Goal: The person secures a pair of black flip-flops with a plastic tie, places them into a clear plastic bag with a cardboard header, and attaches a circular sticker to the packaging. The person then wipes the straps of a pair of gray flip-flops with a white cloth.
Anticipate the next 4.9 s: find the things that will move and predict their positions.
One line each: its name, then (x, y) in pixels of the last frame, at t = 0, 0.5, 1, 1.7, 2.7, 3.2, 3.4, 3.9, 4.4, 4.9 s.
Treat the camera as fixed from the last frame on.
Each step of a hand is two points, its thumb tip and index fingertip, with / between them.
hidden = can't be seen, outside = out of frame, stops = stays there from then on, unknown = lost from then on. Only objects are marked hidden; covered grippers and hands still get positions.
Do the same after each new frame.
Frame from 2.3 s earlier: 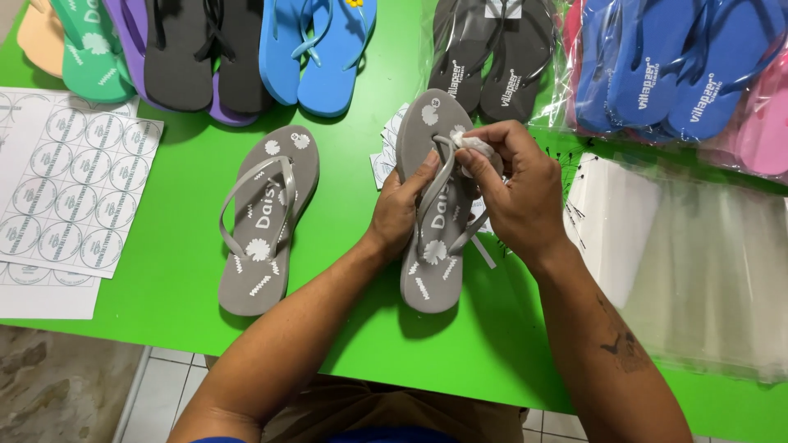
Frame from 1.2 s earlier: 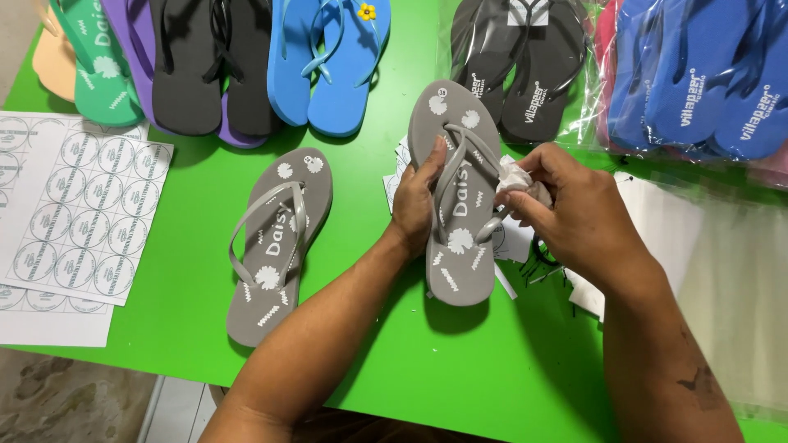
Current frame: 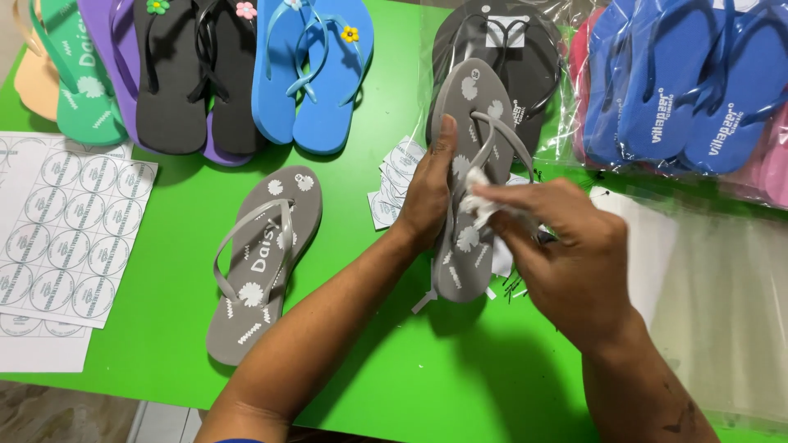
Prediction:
gray Daisy flip-flop: (470, 180) (513, 245) (521, 220) (491, 182) (478, 182) (481, 188) (499, 201) (488, 186) (499, 196) (471, 165)
crumpled white cloth: (485, 201) (520, 173) (599, 151) (589, 164) (520, 174) (532, 154) (559, 131) (551, 160) (542, 152) (517, 190)
left hand: (444, 124)/(452, 116) (547, 232)/(548, 203) (560, 236)/(550, 208) (530, 181)/(520, 156) (477, 162)/(463, 120) (485, 169)/(480, 122) (506, 192)/(508, 145) (485, 166)/(486, 120) (502, 180)/(508, 135) (460, 148)/(458, 106)
right hand: (488, 216)/(484, 186) (527, 181)/(525, 170) (585, 138)/(604, 150) (592, 160)/(591, 149) (514, 179)/(521, 157) (521, 168)/(534, 147) (552, 143)/(574, 128) (545, 167)/(562, 155) (535, 163)/(556, 155) (514, 200)/(524, 192)

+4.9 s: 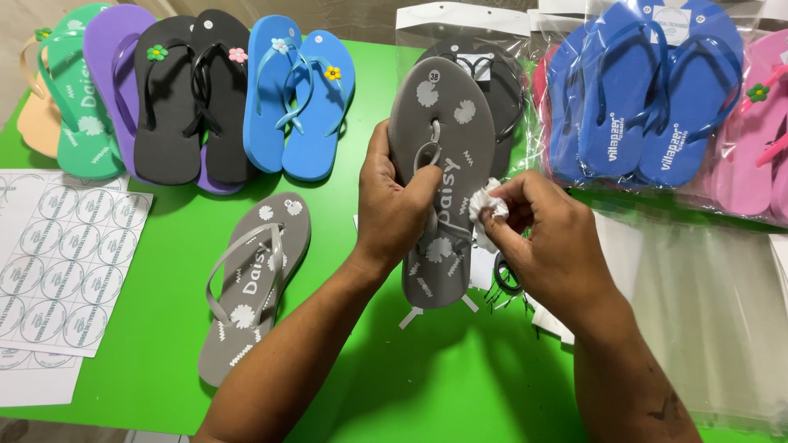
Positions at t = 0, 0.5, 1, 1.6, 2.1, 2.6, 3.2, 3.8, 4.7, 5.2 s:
gray Daisy flip-flop: (443, 185) (451, 193) (434, 178) (440, 164) (454, 181) (459, 187) (416, 155) (404, 155) (415, 161) (405, 156)
crumpled white cloth: (488, 207) (481, 190) (475, 208) (485, 194) (484, 205) (467, 184) (440, 226) (439, 249) (443, 250) (426, 264)
left hand: (432, 170)/(429, 134) (451, 181)/(450, 141) (417, 160)/(414, 126) (402, 118)/(458, 124) (424, 143)/(474, 142) (423, 152)/(478, 187) (343, 120)/(440, 130) (329, 115)/(431, 116) (346, 112)/(451, 138) (331, 112)/(436, 120)
right hand: (486, 216)/(494, 208) (478, 205)/(494, 195) (470, 223)/(488, 215) (484, 214)/(497, 198) (487, 213)/(489, 189) (480, 197)/(475, 172) (447, 234)/(438, 212) (449, 257)/(436, 242) (453, 255)/(433, 242) (439, 269)/(423, 256)

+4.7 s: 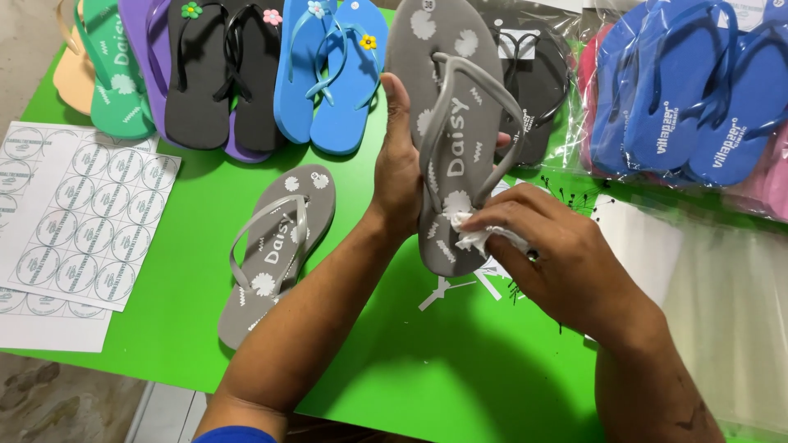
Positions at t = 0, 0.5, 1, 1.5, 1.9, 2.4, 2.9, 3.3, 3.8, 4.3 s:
gray Daisy flip-flop: (454, 138) (444, 132) (440, 131) (423, 122) (466, 159) (472, 173) (426, 124) (399, 109) (407, 116) (434, 131)
crumpled white cloth: (475, 233) (458, 245) (462, 255) (454, 246) (598, 201) (570, 148) (498, 192) (504, 225) (448, 227) (451, 216)
left hand: (387, 81)/(494, 115) (372, 80)/(479, 96) (370, 76)/(478, 96) (341, 76)/(455, 81) (447, 100)/(466, 111) (458, 108)/(471, 116) (377, 69)/(396, 57) (340, 61)/(357, 48) (359, 68)/(372, 59) (397, 82)/(410, 75)
right hand: (485, 239)/(466, 224) (471, 252)/(456, 237) (473, 261)/(456, 248) (461, 253)/(446, 238) (591, 205)/(597, 180) (559, 160)/(576, 142) (490, 205)/(491, 185) (506, 229)/(499, 214) (450, 233)/(436, 219) (458, 224)/(450, 203)

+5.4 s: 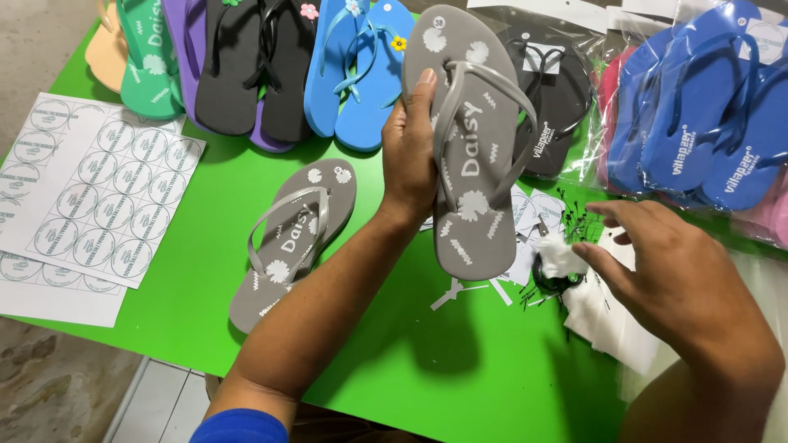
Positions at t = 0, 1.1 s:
gray Daisy flip-flop: (469, 141) (542, 228)
left hand: (427, 76)/(453, 77) (536, 152)/(541, 168)
right hand: (580, 252)/(597, 210) (651, 185)/(606, 214)

